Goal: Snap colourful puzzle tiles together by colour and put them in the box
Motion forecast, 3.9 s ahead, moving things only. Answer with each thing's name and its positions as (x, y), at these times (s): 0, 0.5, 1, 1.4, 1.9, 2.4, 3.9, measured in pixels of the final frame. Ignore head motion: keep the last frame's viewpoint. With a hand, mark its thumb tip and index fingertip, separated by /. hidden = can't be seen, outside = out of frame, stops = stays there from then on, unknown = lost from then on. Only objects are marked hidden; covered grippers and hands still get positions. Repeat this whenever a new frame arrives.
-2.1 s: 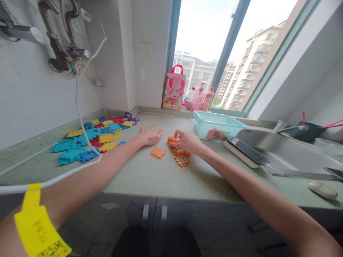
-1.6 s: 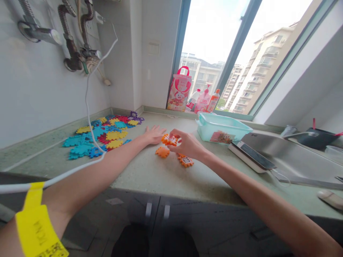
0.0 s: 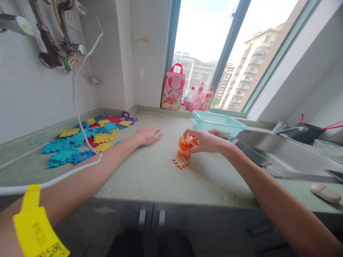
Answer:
stack of orange puzzle tiles: (188, 142) (187, 144) (179, 156) (176, 147) (224, 97) hidden hidden
right hand: (189, 150)/(184, 142) (190, 152)/(184, 142) (187, 166)/(175, 156) (178, 155)/(173, 145) (216, 104)/(220, 95) (215, 117)/(217, 118) (230, 172)/(222, 160)

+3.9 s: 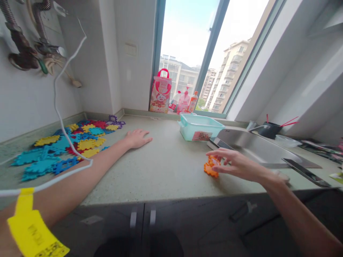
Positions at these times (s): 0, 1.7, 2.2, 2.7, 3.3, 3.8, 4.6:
left hand: (152, 139)/(149, 133) (163, 121)/(168, 123) unknown
right hand: (212, 168)/(205, 159) (143, 127)/(147, 118) unknown

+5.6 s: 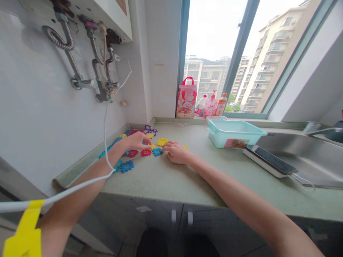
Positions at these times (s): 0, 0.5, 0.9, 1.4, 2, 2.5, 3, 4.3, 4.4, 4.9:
yellow tile with white centre: hidden hidden hidden hidden hidden (152, 148) (167, 157) stops
blue puzzle tile: (158, 151) (151, 166) stops
left hand: (151, 147)/(151, 146) (149, 156)/(148, 151) (139, 140)/(142, 142) (144, 141)/(150, 141) (141, 144)/(141, 145) (149, 145)/(151, 143) (152, 144)/(159, 143) (143, 135)/(142, 131) (155, 139)/(156, 135) (153, 138)/(158, 138)
right hand: (169, 155)/(161, 154) (160, 153)/(157, 149) (170, 150)/(169, 149) (166, 153)/(162, 147) (164, 154)/(164, 155) (162, 153)/(160, 149) (160, 155)/(156, 152) (177, 142)/(174, 140) (178, 141)/(175, 139) (172, 146)/(168, 143)

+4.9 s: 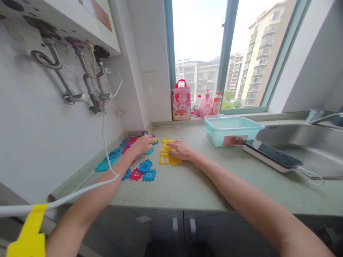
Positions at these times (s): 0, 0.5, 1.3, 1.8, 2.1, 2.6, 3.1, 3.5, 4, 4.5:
yellow tile with white centre: (165, 160) (165, 160) (165, 160) (165, 160) (165, 160) (179, 166) stops
left hand: (149, 143)/(155, 142) (150, 143)/(147, 146) (159, 152)/(161, 152) (156, 171)/(149, 168) (159, 157)/(159, 153) (174, 165)/(174, 153) (170, 163)/(169, 154) (171, 165)/(167, 156) stops
right hand: (168, 149)/(165, 147) (171, 146)/(168, 144) (175, 143)/(175, 147) (191, 153)/(186, 152) (192, 154)/(191, 155) (191, 152)/(189, 147) (185, 154)/(182, 151) (186, 154)/(181, 149) (185, 155)/(181, 149) (181, 157)/(180, 152)

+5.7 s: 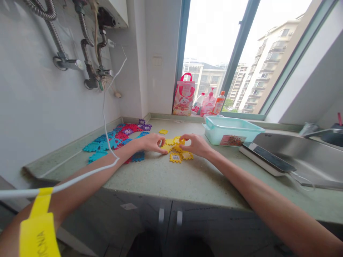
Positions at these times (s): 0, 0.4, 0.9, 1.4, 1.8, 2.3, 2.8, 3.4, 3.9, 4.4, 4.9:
stack of yellow puzzle tiles: (178, 143) (179, 144) (179, 144) (183, 143) (186, 143) (188, 132) (179, 138) (179, 135) (173, 140) (176, 139) (170, 141)
solid yellow puzzle tile: (163, 131) (163, 131) (163, 131) (163, 131) (163, 131) (163, 131) (163, 131) (163, 131) (158, 137) (169, 138) hidden
left hand: (167, 154)/(161, 147) (167, 154)/(161, 147) (167, 153)/(161, 147) (167, 143)/(161, 138) (174, 143)/(163, 140) (169, 146)/(166, 141) (167, 149)/(165, 143) (161, 138)/(163, 134) (159, 139)/(157, 134) (169, 141)/(168, 136) (169, 143)/(167, 138)
right hand: (180, 146)/(179, 142) (178, 148)/(180, 143) (176, 149)/(180, 145) (182, 148)/(183, 143) (185, 147)/(186, 143) (188, 137)/(187, 131) (181, 141)/(179, 136) (179, 140)/(178, 134) (172, 146)/(171, 140) (172, 143)/(173, 137) (177, 140)/(175, 131)

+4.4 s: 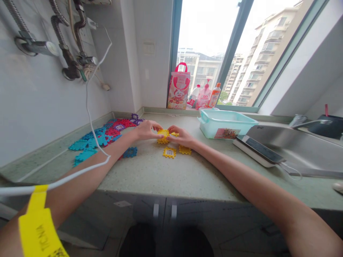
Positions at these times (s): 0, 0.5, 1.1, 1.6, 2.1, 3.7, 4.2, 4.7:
stack of yellow puzzle tiles: (170, 134) (164, 136) (165, 134) (164, 136) (164, 136) (174, 135) (176, 134) (176, 132)
left hand: (163, 136)/(162, 131) (163, 138)/(161, 133) (164, 139)/(162, 134) (161, 144)/(160, 137) (161, 143)/(159, 139) unknown
right hand: (167, 138)/(167, 132) (171, 135)/(169, 126) (170, 133)/(167, 129) (167, 144)/(163, 134) (165, 144)/(164, 133) (176, 141)/(174, 130) (178, 142)/(176, 130) (178, 140)/(177, 129)

